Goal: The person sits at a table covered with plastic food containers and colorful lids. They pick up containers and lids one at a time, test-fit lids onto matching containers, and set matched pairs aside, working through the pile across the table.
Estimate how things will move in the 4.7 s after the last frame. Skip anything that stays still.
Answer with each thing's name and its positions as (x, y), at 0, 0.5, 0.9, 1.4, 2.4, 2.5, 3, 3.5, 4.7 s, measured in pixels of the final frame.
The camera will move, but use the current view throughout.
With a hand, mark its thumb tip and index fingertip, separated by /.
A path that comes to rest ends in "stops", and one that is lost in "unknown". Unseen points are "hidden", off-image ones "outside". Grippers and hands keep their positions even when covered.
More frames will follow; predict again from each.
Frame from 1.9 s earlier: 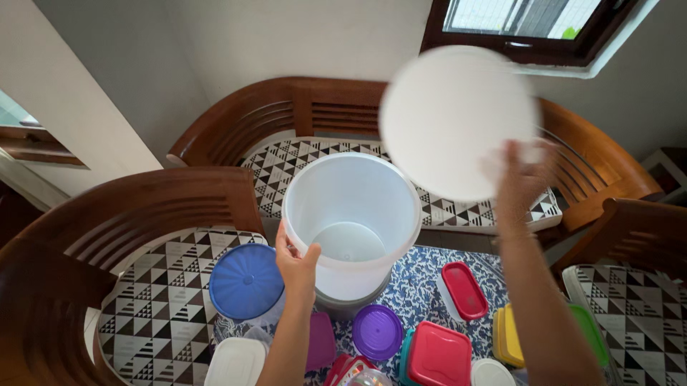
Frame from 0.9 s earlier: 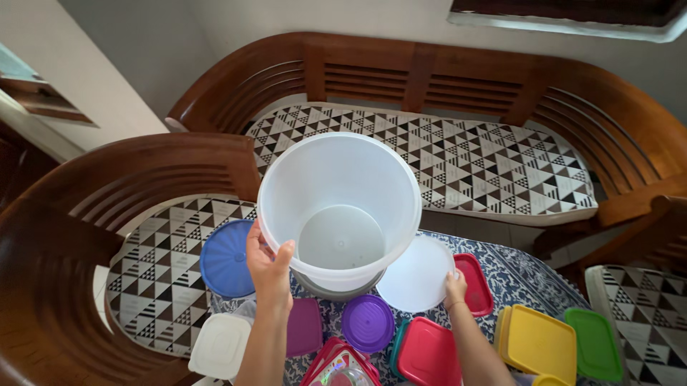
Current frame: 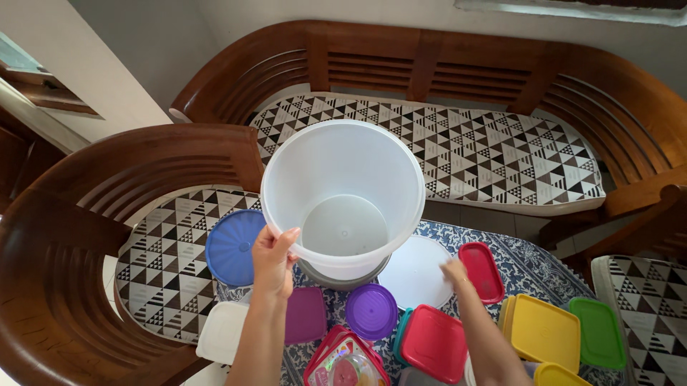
large translucent white tub: (343, 200) (298, 181) (224, 206) (211, 209) (334, 222) (333, 223) (325, 230) (314, 275) (314, 275)
large grey tub: (343, 285) (343, 285) (345, 279) (356, 253) (478, 213) (474, 208) (367, 189) (324, 229) (337, 241)
round grey lid: (343, 279) (343, 279) (344, 253) (365, 218) (533, 196) (526, 190) (401, 163) (322, 191) (339, 216)
left hand: (294, 233)/(288, 233) (247, 235)/(236, 229) (184, 275)/(169, 271) (176, 276)/(167, 243) (309, 244)/(302, 244) (310, 246)/(302, 244) (308, 247)/(302, 250) (259, 226)/(265, 213) (314, 241)/(295, 229)
right hand: (437, 263)/(438, 266) (384, 245)/(397, 239) (386, 237)/(390, 242) (415, 227)/(414, 227) (565, 252)/(569, 257) (563, 248)/(567, 253) (484, 214)/(477, 207) (400, 206)/(401, 210) (395, 212)/(398, 205)

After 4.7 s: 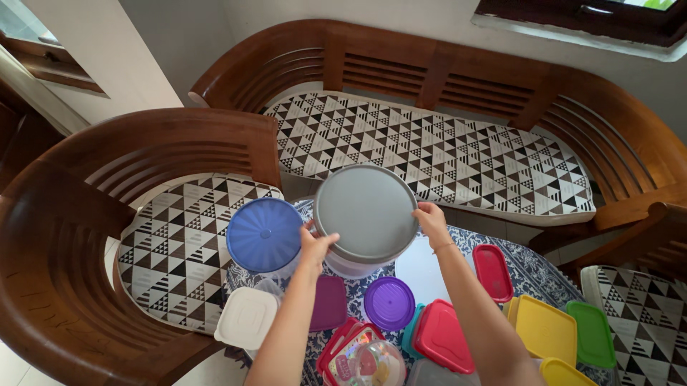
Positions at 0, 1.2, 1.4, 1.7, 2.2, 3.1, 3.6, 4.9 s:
large grey tub: (363, 236) (371, 215) stops
round grey lid: (366, 212) (374, 219) (374, 219) (374, 219) (371, 220) (483, 187) (446, 260) (430, 264)
left hand: (337, 235)/(316, 222) (316, 232)/(322, 226) (317, 248)/(325, 242) (307, 243)/(325, 248) (319, 246)/(335, 237) (334, 252)/(329, 254) (319, 249)/(315, 249) (328, 247)/(324, 248)
right hand: (415, 213)/(416, 206) (392, 274)/(364, 262) (381, 282)/(373, 251) (327, 253)/(343, 222) (335, 251)/(336, 232) (548, 195)/(533, 205) (483, 258)/(478, 253) (329, 240)/(346, 192)

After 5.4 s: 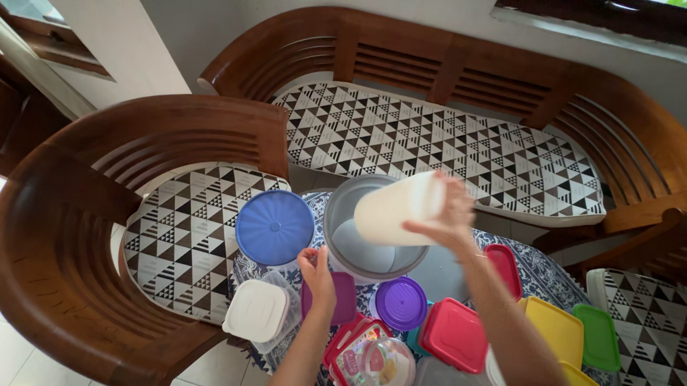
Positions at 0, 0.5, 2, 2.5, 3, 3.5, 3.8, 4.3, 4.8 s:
tall cream canister: (397, 211) (423, 250) (440, 282) (441, 291) (422, 274) (414, 273) (378, 262) (360, 264) (374, 266)
small round white lid: (435, 199) (503, 248) (533, 284) (527, 298) (497, 251) (553, 268) (448, 241) (430, 284) (430, 284)
left hand: (324, 245)/(316, 245) (346, 267)/(368, 253) (356, 313)/(365, 242) (345, 277)/(382, 263) (391, 333)/(349, 241) (335, 265)/(371, 257) (299, 275)/(329, 255) (283, 290)/(315, 266) (296, 284)/(329, 261)
right hand: (406, 226)/(440, 170) (501, 272)/(496, 204) (521, 322)/(514, 227) (530, 373)/(516, 233) (492, 243)/(455, 245) (533, 321)/(544, 213) (436, 262)/(448, 221) (415, 285)/(435, 253) (468, 299)/(504, 288)

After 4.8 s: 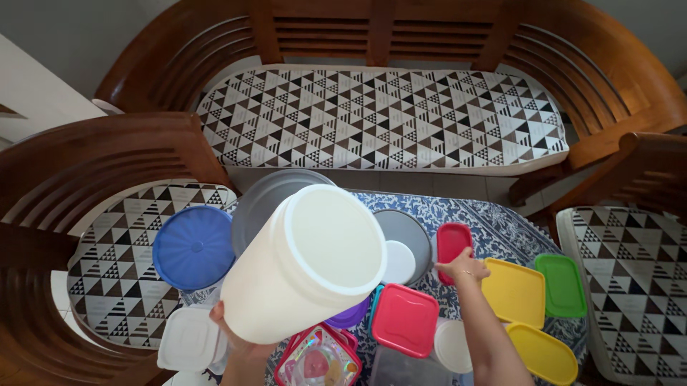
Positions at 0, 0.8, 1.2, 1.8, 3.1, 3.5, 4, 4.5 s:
tall cream canister: (304, 265) (443, 207) (451, 200) (460, 204) (432, 216) stops
round blue ribbed lid: (195, 248) (195, 248) (195, 248) (195, 248) (191, 247) (177, 206) (403, 199) (394, 236)
left hand: (218, 303)/(258, 269) (335, 254)/(335, 227) (313, 259)/(327, 244) (287, 283)/(299, 268) (172, 262)/(176, 256) (201, 272)/(199, 267) (177, 266)/(165, 257) (169, 297)/(164, 286)
right hand: (435, 267)/(471, 248) (508, 225)/(498, 205) (475, 207)/(477, 196) (482, 210)/(484, 200) (199, 293)/(197, 282) (196, 229)/(203, 225) (426, 253)/(444, 251) (403, 260)/(407, 253)

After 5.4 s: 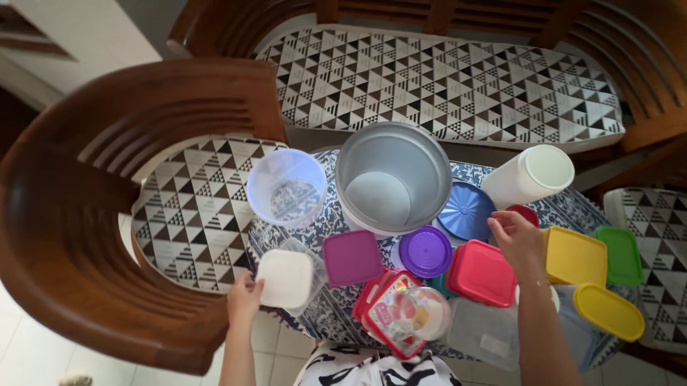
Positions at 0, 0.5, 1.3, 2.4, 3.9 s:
large translucent white tub: (363, 225) (363, 225) (347, 205) (354, 206) (354, 206)
large grey tub: (392, 179) (392, 179) (371, 159) (361, 164) (361, 164)
round bluish translucent container: (287, 188) (287, 188) (287, 192) (396, 122) (376, 164)
left hand: (262, 282)/(250, 274) (267, 257)/(253, 245) (272, 221)/(262, 214) (297, 193)/(293, 163) (273, 270)/(262, 261)
right hand: (491, 222)/(497, 216) (381, 248)/(385, 216) (360, 207)/(356, 197) (450, 136)/(460, 120) (307, 293)/(307, 274)

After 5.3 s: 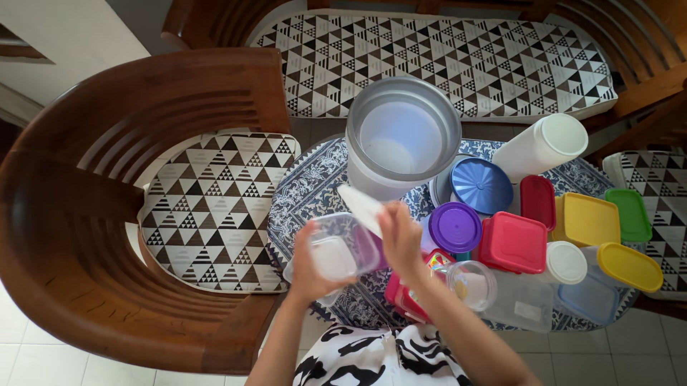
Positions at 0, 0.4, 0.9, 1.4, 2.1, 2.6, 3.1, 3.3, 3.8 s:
small square white lid: (363, 209) (318, 201) (346, 212) (335, 213) (335, 213) (335, 213) (335, 213) hidden hidden
small clear square container: (342, 248) (268, 245) (266, 252) (262, 237) (286, 211) (278, 209) stops
small square white lid: (332, 259) (332, 259) (332, 259) (321, 261) (294, 255) (273, 238) (284, 230) (299, 203) (323, 200)
small clear square container: hidden (328, 267) (328, 267) (316, 267) (277, 257) (258, 246) (266, 243) (238, 222) (271, 198)
left hand: (353, 282)/(310, 224) (288, 267)/(239, 251) (289, 266)/(242, 262) (278, 257)/(238, 237) (296, 244)/(273, 218) (311, 282)/(271, 222) (304, 272)/(270, 236) (279, 250)/(233, 229) (297, 232)/(268, 213)
right hand: (382, 213)/(383, 213) (336, 203)/(336, 201) (336, 221)/(336, 218) (329, 292)/(325, 287) (314, 295)/(318, 285) (299, 280)/(306, 268) (304, 228)/(311, 232) (331, 196)/(335, 198) (327, 231)/(332, 221)

